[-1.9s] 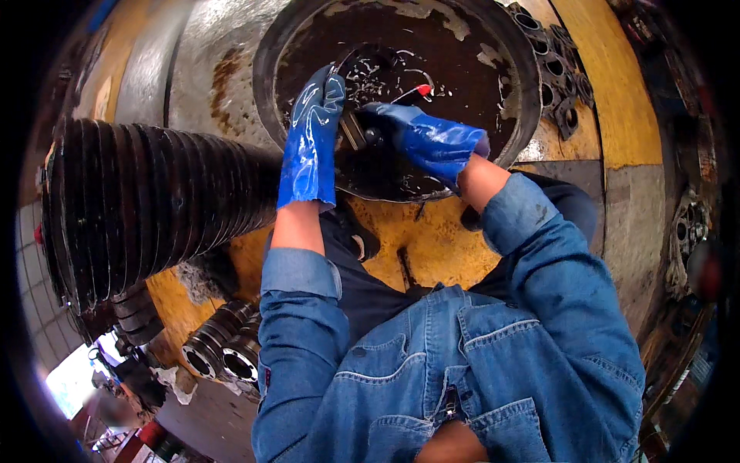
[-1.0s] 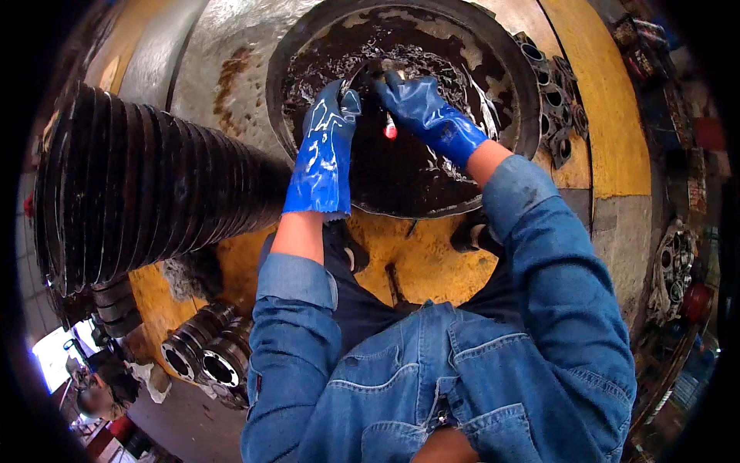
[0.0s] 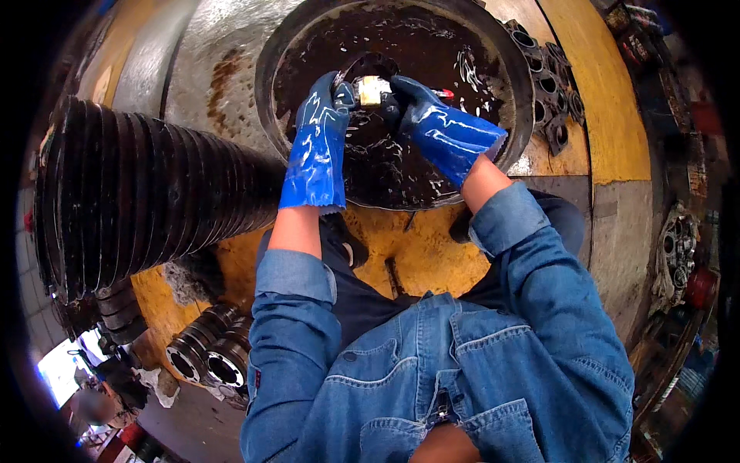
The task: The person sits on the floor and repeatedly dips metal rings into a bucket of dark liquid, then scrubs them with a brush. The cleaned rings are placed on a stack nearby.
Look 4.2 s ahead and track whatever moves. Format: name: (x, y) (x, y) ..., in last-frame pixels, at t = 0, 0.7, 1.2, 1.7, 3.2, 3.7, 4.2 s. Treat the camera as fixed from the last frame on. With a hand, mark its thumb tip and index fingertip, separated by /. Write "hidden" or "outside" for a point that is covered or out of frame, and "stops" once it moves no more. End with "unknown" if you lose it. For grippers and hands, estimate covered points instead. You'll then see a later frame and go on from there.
dark metal ring: (368, 95) (373, 95) (379, 120) (370, 137) (386, 126) (366, 115) (364, 126)
brush with red-tipped black handle: (401, 93) (375, 140) (406, 131) (379, 144) (403, 135) (397, 101) (399, 103)
left hand: (342, 107)/(328, 99) (347, 108)/(333, 100) (361, 96)/(346, 87) (390, 92)/(372, 99) (383, 117)/(376, 121) (361, 105)/(356, 104) (367, 103)/(362, 103)
right hand: (382, 90)/(373, 92) (372, 145)/(374, 133) (389, 145)/(376, 128) (375, 167)/(375, 162) (392, 165)/(381, 164) (399, 110)/(396, 96) (390, 107)/(393, 97)

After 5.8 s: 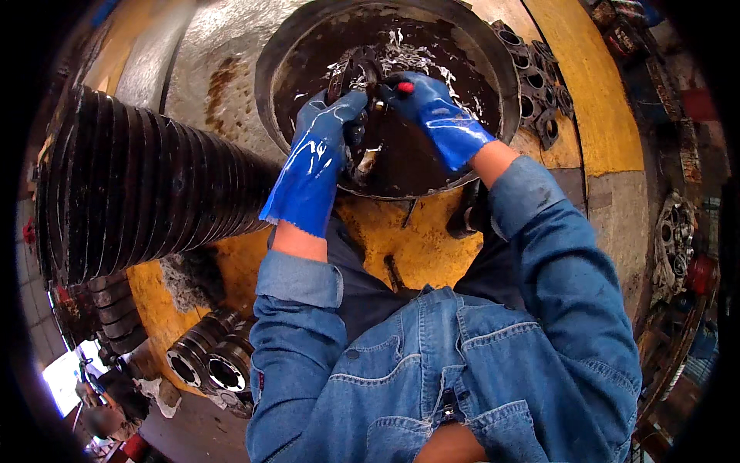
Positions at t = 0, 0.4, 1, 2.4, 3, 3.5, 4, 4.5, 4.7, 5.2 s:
dark metal ring: hidden (358, 117) (356, 113) (401, 120) (407, 118) (376, 102) (369, 111) (365, 112) (359, 116) (343, 118)
brush with red-tipped black handle: (393, 93) (393, 134) (382, 94) (432, 80) (435, 87) (419, 97) (420, 79) (429, 80) (415, 82) (369, 136)
right hand: (389, 91)/(389, 82) (381, 134)/(376, 141) (387, 102)/(378, 81) (416, 78)/(417, 84) (421, 86)/(422, 90) (405, 98)/(406, 108) (407, 69)/(398, 71) (421, 72)/(411, 81) (399, 75)/(405, 84) (350, 132)/(342, 120)

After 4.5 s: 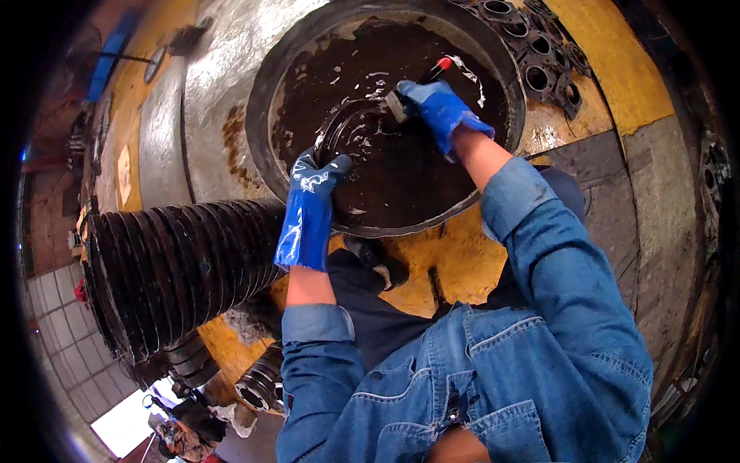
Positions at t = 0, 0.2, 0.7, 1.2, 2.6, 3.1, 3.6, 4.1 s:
dark metal ring: (361, 145) (355, 152) (342, 156) (356, 162) (337, 160) (327, 154) (359, 159) (361, 151)
brush with red-tipped black handle: (416, 90) (405, 96) (358, 183) (410, 208) (395, 136) (412, 139) (354, 135) (400, 133)
left hand: (339, 154)/(341, 148) (313, 155)/(322, 149) (284, 132)/(309, 121) (294, 138)/(317, 136) (282, 149)/(302, 155) (268, 139)/(286, 141) (311, 129)/(329, 138) (336, 129)/(351, 142)
right hand: (404, 86)/(399, 96) (385, 94)/(397, 99) (338, 187)/(328, 176) (412, 211)/(396, 208) (387, 130)/(376, 139) (402, 142)/(395, 144) (355, 130)/(338, 123) (391, 147)/(401, 140)

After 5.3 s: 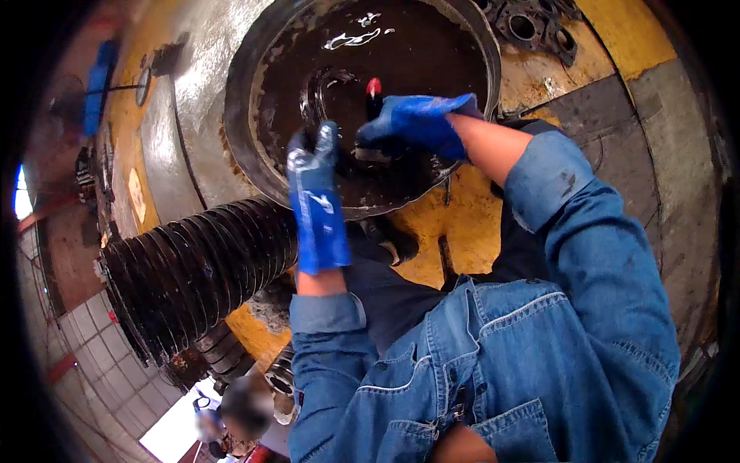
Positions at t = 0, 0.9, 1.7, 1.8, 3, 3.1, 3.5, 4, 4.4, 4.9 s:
dark metal ring: (341, 122) (357, 148) (359, 136) (353, 144) (316, 134) (321, 138) (356, 147) (378, 146) (377, 145) (378, 140)
brush with red-tipped black handle: (372, 122) (362, 159) (376, 121) (376, 101) (393, 84) (381, 75) (355, 85) (366, 91) (360, 96) (354, 99)
left hand: (321, 121)/(317, 123) (313, 109)/(326, 126) (336, 138)/(339, 135) (336, 146)/(336, 143) (299, 152)/(295, 152) (309, 146)/(304, 144) (361, 147)/(353, 146) (387, 145)/(379, 158) (387, 155)/(375, 166) (390, 157)/(371, 169)
right hand: (368, 139)/(365, 140) (372, 180)/(369, 173) (381, 140)/(385, 128) (379, 118)/(385, 112) (381, 87)/(386, 91) (371, 89)/(378, 88) (355, 105)/(362, 98) (371, 114)/(371, 104) (366, 119)/(360, 104) (361, 121)/(355, 108)

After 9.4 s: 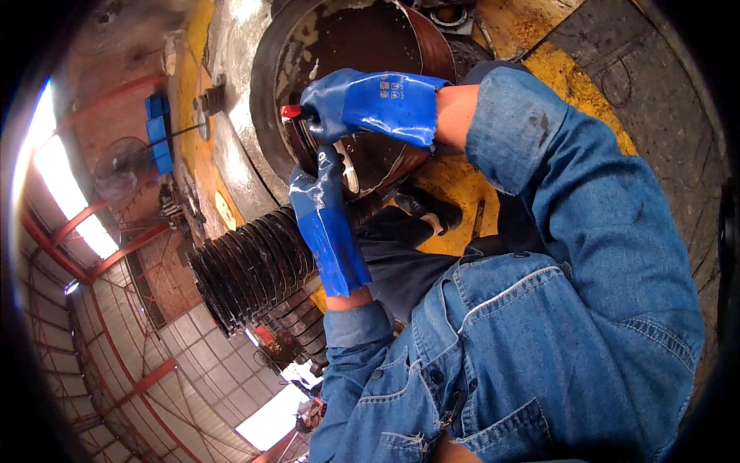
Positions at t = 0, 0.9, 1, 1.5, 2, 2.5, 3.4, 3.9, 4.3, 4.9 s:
dark metal ring: (323, 145) (318, 150) (322, 146) (323, 143) (322, 144) (321, 144) (292, 156) (154, 275) (183, 288) (207, 295)
brush with red-tipped black handle: (309, 112) (304, 117) (308, 114) (308, 111) (307, 112) (308, 112) (368, 34) (365, 58) (361, 82) (370, 80)
left hand: (328, 147)/(332, 158) (324, 147)/(330, 157) (325, 146)/(331, 157) (328, 146)/(334, 158) (326, 144)/(334, 156) (329, 145)/(336, 158) (261, 129)/(275, 132) (141, 269)/(144, 272) (187, 279)/(187, 289) (223, 280)/(217, 284)
right hand: (319, 128)/(319, 119) (317, 129)/(317, 120) (319, 130)/(320, 121) (319, 126)/(319, 118) (318, 127)/(320, 119) (321, 127)/(323, 118) (343, 45)/(335, 39) (352, 68)/(348, 61) (350, 87)/(347, 81) (358, 93)/(355, 86)

